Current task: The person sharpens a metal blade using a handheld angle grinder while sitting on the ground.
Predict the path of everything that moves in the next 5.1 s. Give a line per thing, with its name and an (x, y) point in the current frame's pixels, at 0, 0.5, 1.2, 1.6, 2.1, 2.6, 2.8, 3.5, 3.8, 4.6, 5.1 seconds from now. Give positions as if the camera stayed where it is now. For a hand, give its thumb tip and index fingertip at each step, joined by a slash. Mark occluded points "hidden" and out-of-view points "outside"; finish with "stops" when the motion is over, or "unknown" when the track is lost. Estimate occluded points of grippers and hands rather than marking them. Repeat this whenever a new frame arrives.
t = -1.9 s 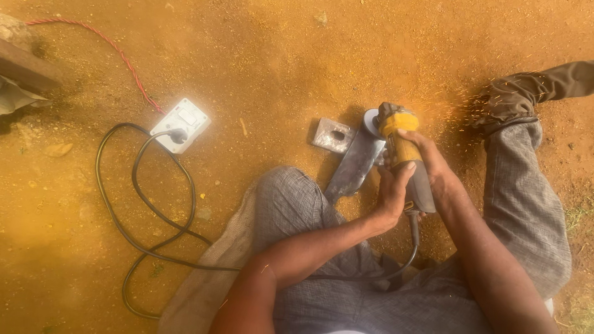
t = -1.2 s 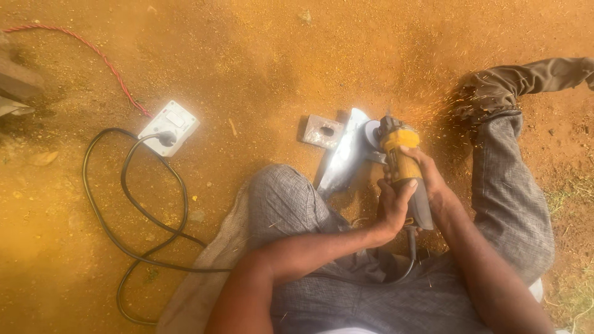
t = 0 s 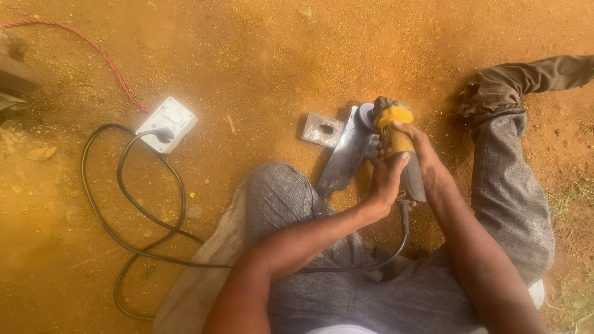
yellow and black angle grinder: (399, 142) (399, 142) (417, 170) (407, 168) (396, 164) (398, 169) (395, 162) (395, 166) (394, 160) (417, 158) (470, 159)
broad steel blade with polished face: (345, 154) (345, 154) (345, 154) (345, 154) (345, 154) (345, 154) (345, 154) (345, 154) (345, 154) (345, 154) (355, 140)
left hand: (405, 153)/(401, 157) (405, 153)/(402, 157) (427, 182)/(405, 177) (409, 177)/(406, 191) (398, 179)/(394, 180) (405, 183)/(398, 185) (401, 173)/(385, 173) (399, 176)/(395, 184) (395, 170)/(395, 178) (404, 164)/(387, 180) (328, 124)/(321, 125)
right hand: (398, 123)/(383, 137) (397, 124)/(381, 137) (419, 154)/(399, 161) (399, 159)/(394, 156) (386, 165)/(381, 154) (390, 163)/(383, 158) (388, 159)/(382, 153) (385, 161)/(379, 155) (382, 158)/(376, 150) (409, 152)/(404, 146) (476, 158)/(459, 132)

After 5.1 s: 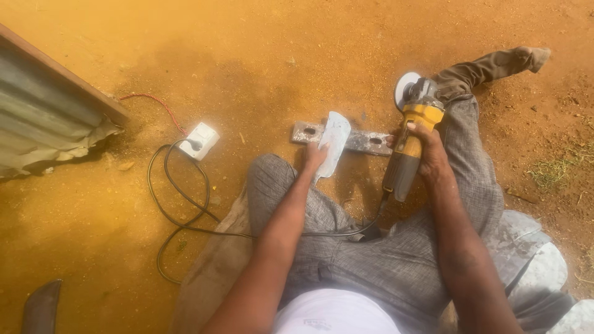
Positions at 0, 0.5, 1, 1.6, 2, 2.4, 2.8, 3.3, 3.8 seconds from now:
yellow and black angle grinder: (413, 135) (398, 148) (390, 148) (390, 147) (391, 148) (392, 145) (392, 141) (398, 143) (402, 146)
broad steel blade with polished face: (334, 142) (327, 124) (324, 121) (327, 121) (323, 119) (327, 120) (329, 122) (329, 123) (334, 129)
left hand: (327, 146)/(323, 149) (323, 124)/(322, 128) (322, 123)/(322, 129) (324, 125)/(320, 131) (320, 123)/(318, 132) (324, 124)/(323, 131) (329, 123)/(329, 129) (330, 125)/(332, 130) (339, 128)/(341, 134)
right hand: (409, 128)/(404, 119) (403, 135)/(385, 128) (387, 139)/(375, 132) (385, 137)/(375, 127) (387, 137)/(377, 131) (387, 135)/(378, 125) (382, 131)/(385, 126) (390, 132)/(391, 128) (393, 136)/(401, 128)

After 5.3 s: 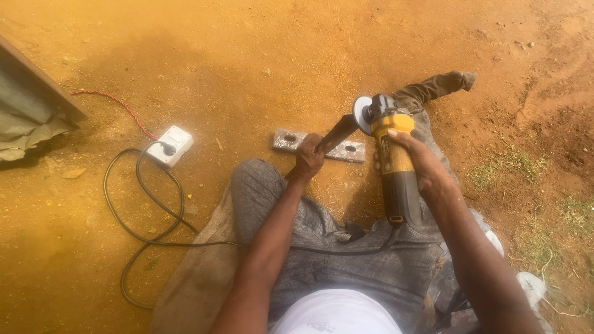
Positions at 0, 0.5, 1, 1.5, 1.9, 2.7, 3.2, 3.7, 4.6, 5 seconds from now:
yellow and black angle grinder: (394, 149) (396, 152) (400, 153) (406, 159) (411, 160) (426, 165) (424, 165) (421, 166) (357, 157) (358, 162)
broad steel blade with polished face: (338, 135) (338, 134) (332, 125) (327, 121) (324, 135) (326, 147) (331, 142) (333, 146) (313, 148) (311, 149)
left hand: (327, 142)/(324, 148) (328, 141)/(324, 147) (317, 133)/(316, 139) (310, 123)/(310, 131) (314, 141)/(306, 141) (298, 161)/(292, 164) (311, 172)/(308, 178) (306, 172)/(301, 175) (268, 156)/(270, 158) (266, 156)/(268, 160)
right hand: (391, 137)/(393, 134) (393, 138)/(386, 139) (399, 140)/(387, 138) (410, 148)/(400, 140) (414, 147)/(402, 145) (430, 154)/(418, 148) (428, 154)/(417, 149) (423, 155)/(414, 151) (347, 151)/(349, 151) (347, 157)/(347, 158)

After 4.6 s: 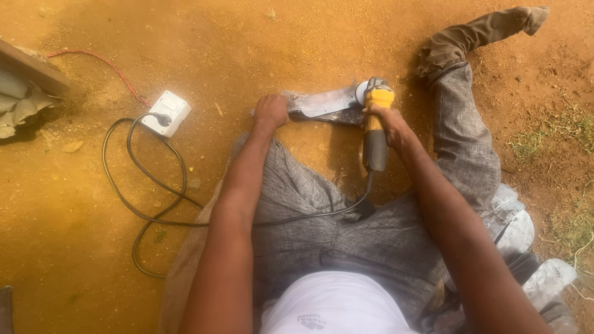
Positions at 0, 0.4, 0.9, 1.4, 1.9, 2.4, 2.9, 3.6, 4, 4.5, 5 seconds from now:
yellow and black angle grinder: (376, 118) (376, 124) (370, 129) (372, 126) (367, 131) (368, 128) (357, 131) (358, 133) (355, 132) (353, 135) (337, 141)
right hand: (365, 112)/(367, 110) (364, 118)/(364, 118) (362, 123)/(364, 121) (362, 121)/(364, 120) (357, 125)/(362, 122) (357, 125)/(361, 121) (349, 130)/(354, 127) (347, 130)/(350, 130) (344, 132)/(349, 131) (340, 133)/(345, 132) (327, 141)/(330, 139)

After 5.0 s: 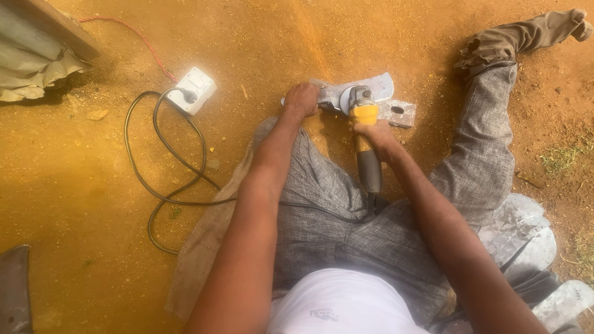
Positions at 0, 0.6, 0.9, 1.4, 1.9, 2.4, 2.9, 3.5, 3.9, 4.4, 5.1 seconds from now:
yellow and black angle grinder: (365, 133) (380, 129) (377, 130) (365, 129) (363, 131) (375, 132) (377, 132) (390, 126) (393, 121) (394, 122) (371, 126)
right hand: (355, 132)/(357, 129) (371, 127)/(371, 124) (368, 127)/(370, 122) (355, 128)/(357, 125) (353, 131)/(358, 128) (366, 128)/(367, 126) (367, 129)/(369, 126) (379, 121)/(382, 118) (385, 115)/(388, 114) (384, 118)/(389, 115) (362, 124)/(365, 123)

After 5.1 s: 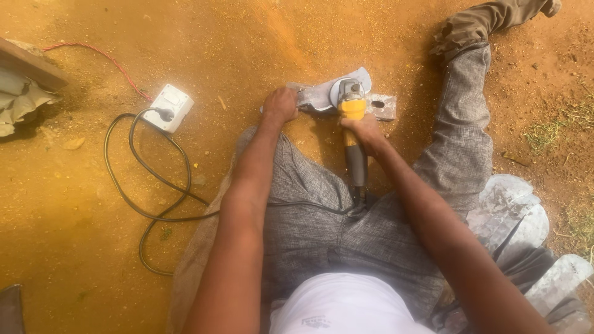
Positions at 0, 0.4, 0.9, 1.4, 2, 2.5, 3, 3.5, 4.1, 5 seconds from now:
yellow and black angle grinder: (353, 127) (357, 129) (355, 132) (385, 119) (427, 105) (405, 116) (362, 118) (362, 119) (363, 112) (360, 103)
broad steel blade with polished face: (333, 93) (331, 93) (332, 94) (339, 96) (335, 85) (329, 106) (320, 105) stops
left hand: (284, 106)/(287, 109) (286, 106)/(287, 105) (286, 107)/(287, 108) (294, 110)/(290, 104) (310, 131)/(310, 125) (339, 135)/(327, 146) (353, 122)/(350, 123) (351, 118)/(356, 115) (348, 109)/(354, 107) (348, 106)/(365, 111)
right hand: (344, 126)/(347, 124) (347, 125)/(349, 122) (345, 127)/(348, 123) (375, 110)/(379, 110) (420, 99)/(419, 93) (397, 109)/(393, 105) (348, 111)/(348, 111) (348, 113)/(348, 110) (348, 106)/(349, 108) (343, 99)/(346, 100)

